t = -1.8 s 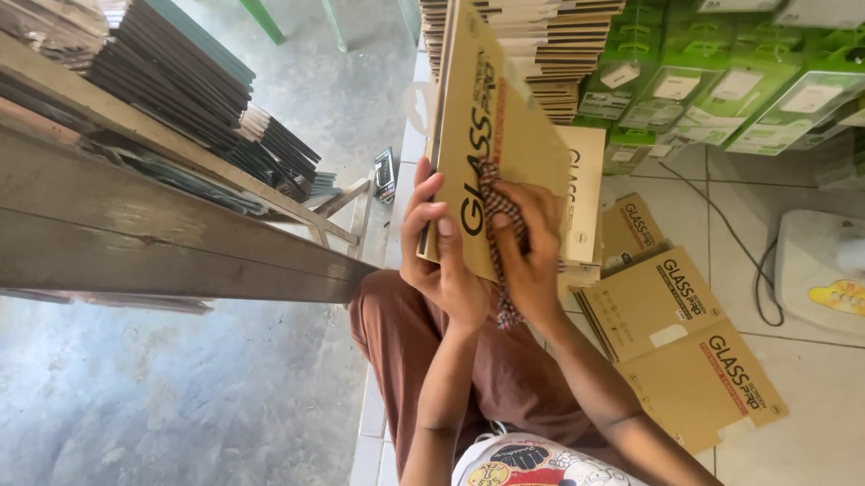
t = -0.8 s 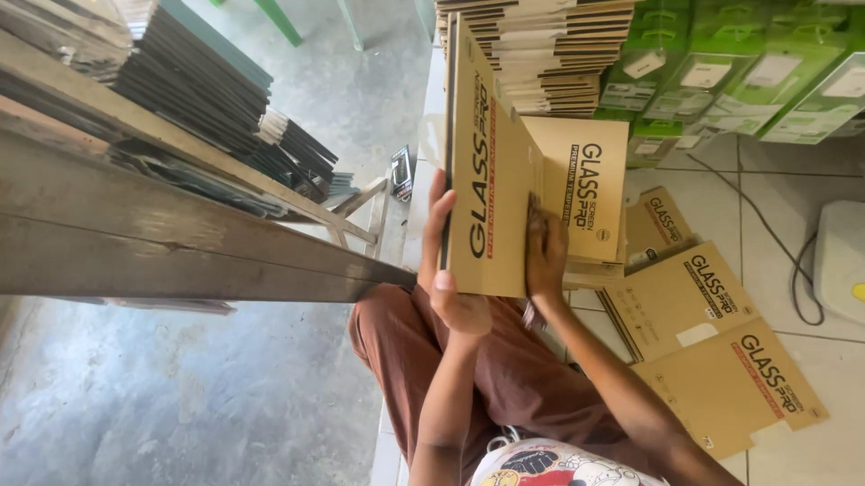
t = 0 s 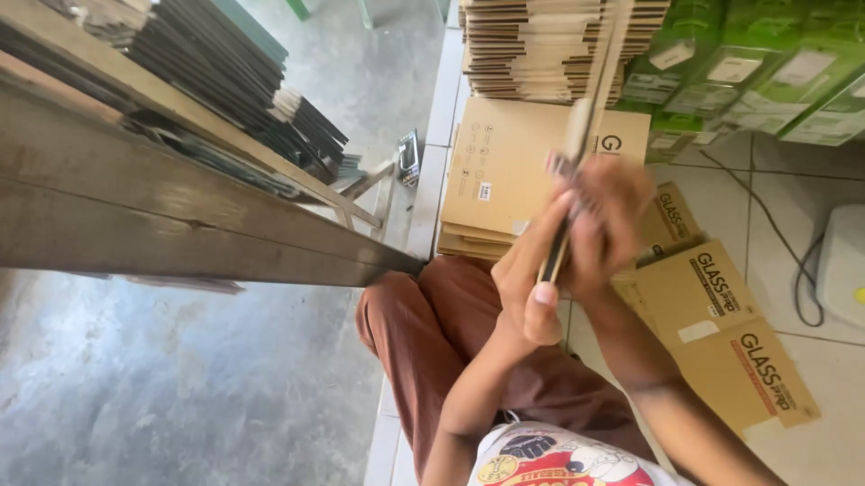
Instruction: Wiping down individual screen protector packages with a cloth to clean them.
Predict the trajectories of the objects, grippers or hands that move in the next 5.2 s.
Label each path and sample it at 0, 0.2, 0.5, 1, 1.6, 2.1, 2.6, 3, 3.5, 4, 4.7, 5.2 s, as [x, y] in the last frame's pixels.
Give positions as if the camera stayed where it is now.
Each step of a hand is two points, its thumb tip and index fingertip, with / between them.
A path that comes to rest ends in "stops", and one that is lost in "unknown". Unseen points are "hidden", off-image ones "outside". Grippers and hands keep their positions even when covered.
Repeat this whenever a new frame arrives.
brown cardboard screen protector package: [581, 135] [624, 147] [552, 149] [617, 143] [641, 135] [627, 129] [609, 134] [629, 132] [603, 125] [607, 117] [625, 127] [642, 156]
red and white checkered cloth: [570, 182] [687, 50] [554, 256] hidden hidden [604, 193] [596, 212] [605, 204] [631, 223] [628, 186] [667, 97] [715, 70]
left hand: [528, 284]/[547, 201] [582, 286]/[613, 208] [518, 251]/[550, 179] [563, 293]/[604, 219] [571, 259]/[617, 189] [556, 258]/[554, 181] [582, 261]/[554, 199] [572, 238]/[547, 192] [580, 243]/[560, 193] [593, 244]/[574, 190] [614, 256]/[621, 204] [636, 277]/[650, 233]
right hand: [586, 226]/[582, 178] [662, 104]/[666, 59] [558, 236]/[564, 190] [590, 182]/[598, 151] [642, 131]/[653, 96] [631, 194]/[625, 181] [585, 232]/[592, 211] [604, 223]/[608, 208] [653, 212]/[651, 214] [605, 199]/[614, 184] [673, 68]/[670, 81] [728, 8]/[720, 21]

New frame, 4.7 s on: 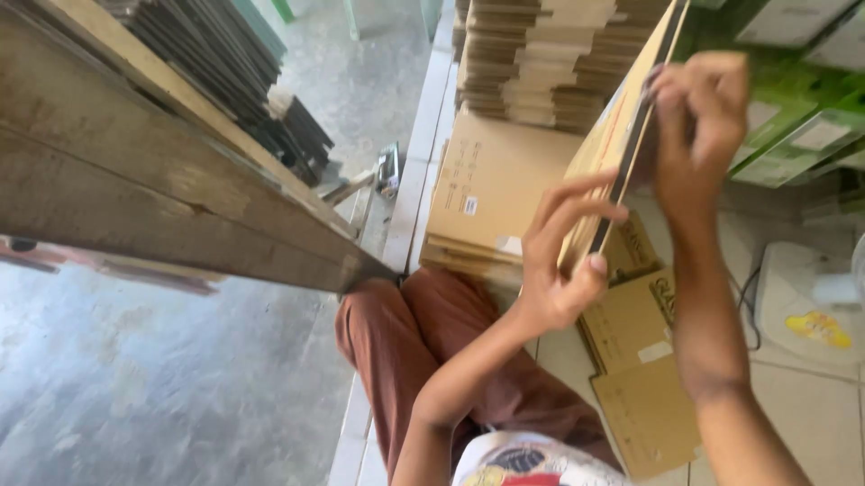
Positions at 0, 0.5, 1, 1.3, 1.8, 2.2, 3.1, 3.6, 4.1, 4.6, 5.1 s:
brown cardboard screen protector package: [619, 142] [633, 170] [640, 157] [627, 141] [615, 146] [576, 131] [582, 177] [617, 207] [608, 198] [635, 193] [611, 199]
red and white checkered cloth: [651, 121] [690, 103] [655, 180] hidden hidden hidden [706, 119] [674, 189] [735, 159] [585, 188] [779, 146]
left hand: [605, 262]/[612, 214] [624, 283]/[637, 243] [629, 273]/[635, 231] [639, 261]/[641, 216] [606, 246]/[615, 204] [560, 246]/[567, 201] [416, 236]/[418, 211] [498, 201]/[483, 183] [494, 189]/[482, 177] [503, 196]/[480, 166] [494, 184]/[472, 164]
right hand: [659, 94]/[653, 108] [703, 48]/[696, 60] [664, 198]/[650, 181] [649, 220]/[634, 200] [615, 111]/[600, 96] [554, 247]/[565, 212] [762, 102]/[707, 126] [588, 162]/[595, 176] [653, 142]/[656, 156] [491, 172]/[501, 167] [709, 126]/[704, 136]

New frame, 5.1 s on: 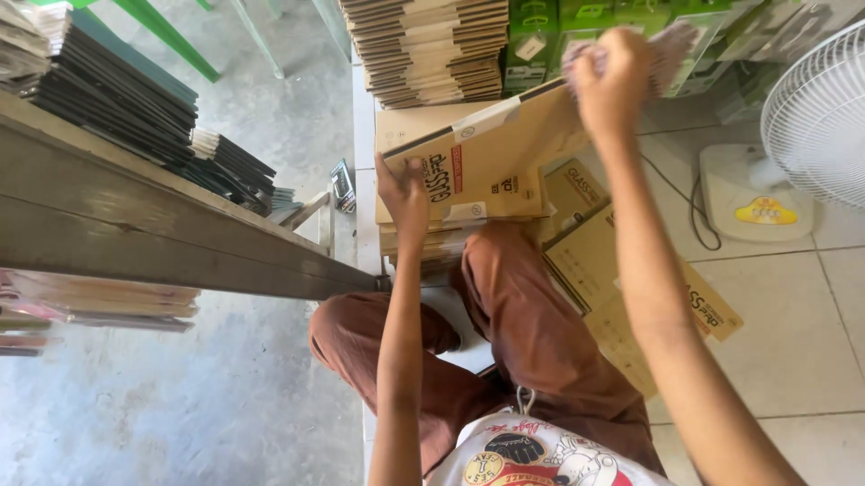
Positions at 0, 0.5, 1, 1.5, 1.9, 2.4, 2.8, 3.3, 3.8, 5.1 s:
brown cardboard screen protector package: [520, 142] [528, 127] [508, 136] [534, 136] [548, 151] [539, 146] [544, 146] [532, 125] [530, 120] [515, 128]
red and white checkered cloth: [642, 57] [503, 111] [575, 94] [629, 71] [591, 132] [598, 118] [666, 101] [502, 130] [492, 126] [601, 33]
left hand: [415, 155]/[393, 144] [417, 153]/[398, 142] [419, 146]/[404, 140] [421, 162]/[406, 155] [430, 175]/[416, 170] [426, 166]/[410, 162] [421, 169]/[405, 160] [419, 161]/[386, 146] [416, 152]/[397, 141] [412, 188]/[410, 190]
right hand: [583, 56]/[581, 65] [429, 107]/[434, 98] [510, 79]/[509, 90] [600, 64]/[597, 71] [503, 110]/[507, 128] [524, 93]/[527, 106] [614, 56]/[607, 82] [413, 120]/[426, 128] [417, 110]/[427, 119] [570, 39]/[563, 59]

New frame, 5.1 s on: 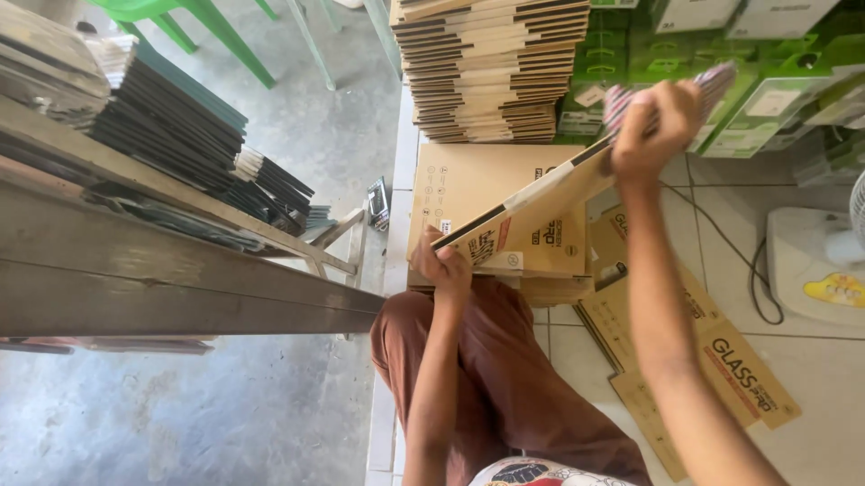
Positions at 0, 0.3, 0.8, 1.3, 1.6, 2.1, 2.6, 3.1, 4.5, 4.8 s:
brown cardboard screen protector package: [561, 192] [570, 177] [564, 167] [558, 180] [572, 167] [601, 192] [622, 220] [511, 253] [445, 220] [456, 202]
red and white checkered cloth: [662, 101] [527, 190] [573, 139] [609, 170] [528, 211] [621, 180] [726, 191] [526, 357] [527, 243] [430, 212]
left hand: [447, 245]/[446, 243] [439, 223]/[442, 224] [431, 220]/[446, 221] [436, 220]/[446, 225] [441, 224]/[454, 221] [463, 253]/[467, 249] [459, 234]/[466, 234] [398, 254]/[415, 238] [413, 281]/[395, 244] [426, 282]/[404, 256]
right hand: [628, 106]/[618, 123] [452, 196]/[465, 204] [550, 168]/[536, 151] [648, 145]/[663, 136] [493, 233]/[503, 202] [562, 189]/[567, 201] [702, 183]/[697, 197] [504, 296]/[518, 304] [520, 198]/[523, 203] [413, 228]/[422, 215]

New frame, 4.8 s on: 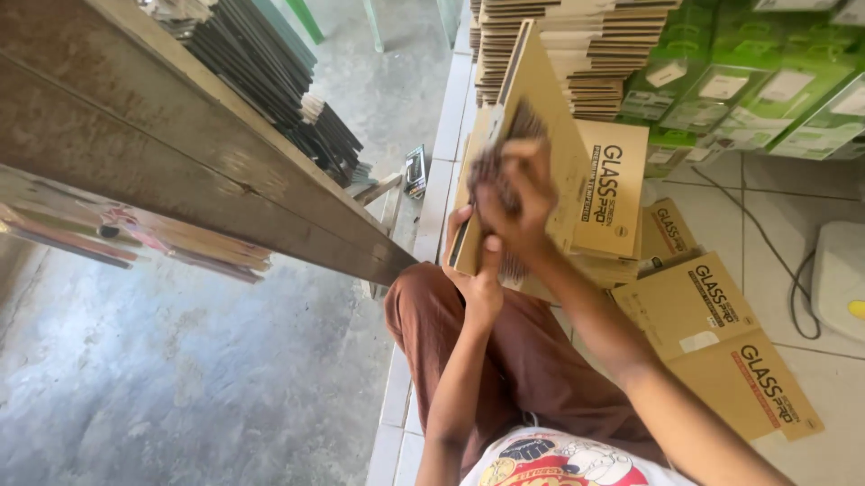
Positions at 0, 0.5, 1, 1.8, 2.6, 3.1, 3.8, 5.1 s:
brown cardboard screen protector package: [530, 162] [490, 192] [496, 193] [516, 183] [531, 165] [515, 180] [510, 171] [582, 221]
red and white checkered cloth: [503, 169] [539, 242] [492, 180] [521, 144] [543, 142] [534, 233] [530, 159] [606, 85]
left hand: [487, 238]/[466, 211] [460, 247]/[434, 217] [513, 273]/[448, 191] [538, 272]/[494, 207] [527, 287]/[535, 214] [535, 279]/[509, 238] [532, 273]/[496, 232] [587, 333]/[592, 291]
right hand: [483, 183]/[492, 170] [523, 223]/[532, 204] [502, 183]/[488, 149] [523, 147]/[517, 120] [552, 172]/[552, 123] [539, 257]/[531, 212] [528, 224]/[523, 194] [621, 100]/[626, 62]

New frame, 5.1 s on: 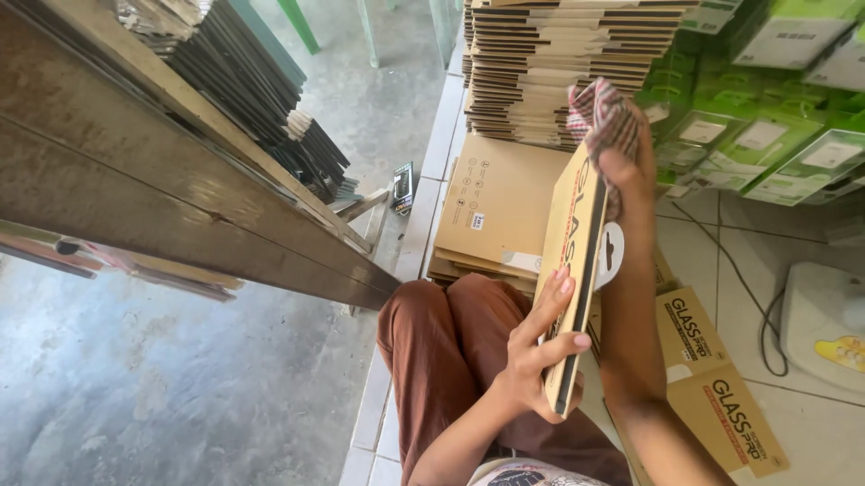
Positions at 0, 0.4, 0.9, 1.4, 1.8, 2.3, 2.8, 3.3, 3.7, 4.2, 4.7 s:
brown cardboard screen protector package: [574, 263] [592, 286] [572, 292] [556, 268] [499, 222] [469, 227] [475, 222] [483, 227] [500, 247] [522, 234] [542, 214]
red and white checkered cloth: [604, 124] [644, 139] [613, 155] [600, 144] [528, 248] [525, 226] [465, 187] [498, 262] [555, 223] [530, 128] [608, 367]
left hand: [575, 379]/[583, 338] [595, 434]/[606, 383] [568, 425]/[578, 385] [547, 390]/[543, 364] [477, 324]/[454, 276] [432, 316]/[416, 269] [433, 296]/[413, 253] [465, 305]/[431, 259] [498, 341]/[467, 290] [543, 349]/[513, 293] [644, 314]/[580, 261]
right hand: [619, 141]/[624, 103] [654, 177]/[650, 146] [629, 181]/[630, 145] [565, 183]/[564, 182] [516, 269]/[519, 239] [507, 222]/[516, 196] [458, 215]/[454, 174] [484, 285]/[483, 241] [531, 205]/[532, 183] [526, 184]/[520, 160] [601, 305]/[579, 263]

